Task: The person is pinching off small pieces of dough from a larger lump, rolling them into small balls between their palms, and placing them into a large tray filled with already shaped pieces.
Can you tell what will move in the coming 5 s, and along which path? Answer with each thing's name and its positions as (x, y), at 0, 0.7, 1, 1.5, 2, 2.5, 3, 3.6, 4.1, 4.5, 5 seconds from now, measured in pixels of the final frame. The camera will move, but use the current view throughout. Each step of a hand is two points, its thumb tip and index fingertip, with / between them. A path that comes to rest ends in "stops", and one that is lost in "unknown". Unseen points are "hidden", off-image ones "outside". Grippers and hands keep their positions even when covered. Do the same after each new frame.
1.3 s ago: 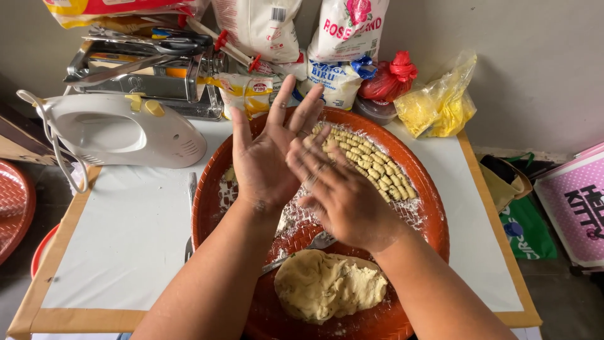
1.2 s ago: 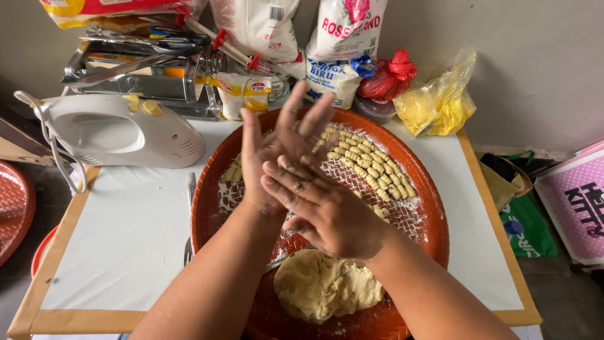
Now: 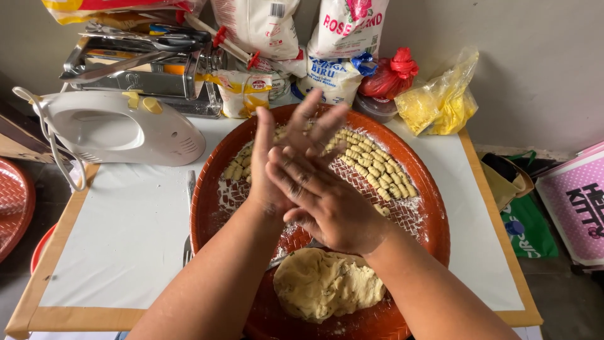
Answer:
small dough ball: hidden hidden (295, 157) hidden hidden hidden (353, 154) (347, 201) (336, 215) stops
left hand: (255, 110)/(319, 90) (241, 105)/(300, 80) (239, 105)/(302, 79) (256, 107)/(315, 90) (253, 106)/(317, 87) (260, 111)/(324, 91) (248, 104)/(300, 84) (246, 103)/(300, 83) (242, 101)/(297, 81) (242, 100)/(294, 80) (248, 101)/(298, 83)
right hand: (282, 215)/(272, 169) (280, 223)/(268, 176) (294, 200)/(292, 151) (281, 215)/(274, 166) (289, 197)/(292, 143) (308, 184)/(284, 155) (347, 164)/(343, 148) (341, 213)/(342, 207) (332, 190)/(333, 184) (340, 222)/(279, 228) (338, 228)/(324, 226)

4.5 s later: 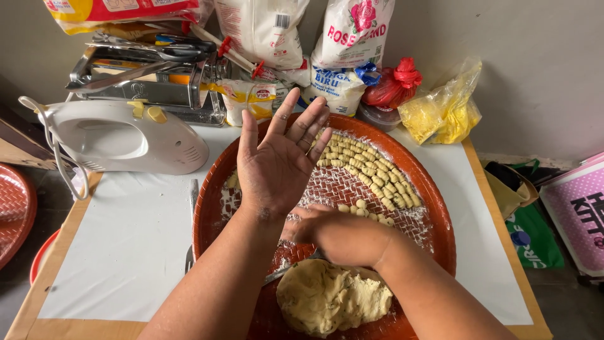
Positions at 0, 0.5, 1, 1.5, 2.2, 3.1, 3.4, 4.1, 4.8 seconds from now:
small dough piece: hidden hidden (337, 283) (368, 277) (308, 189) hidden hidden hidden hidden
left hand: (246, 111)/(298, 90) (253, 112)/(302, 94) (256, 111)/(304, 94) (262, 114)/(308, 98) (288, 121)/(338, 112) (269, 120)/(334, 102) (257, 117)/(315, 94) (248, 115)/(306, 88) (244, 114)/(303, 86)
right hand: (344, 233)/(282, 238) (342, 239)/(327, 236) (341, 289)/(348, 294) (366, 282)/(361, 279) (311, 189)/(306, 179) (311, 197)/(287, 172) (290, 234)/(272, 196) (294, 227)/(285, 183) (303, 214)/(299, 168)

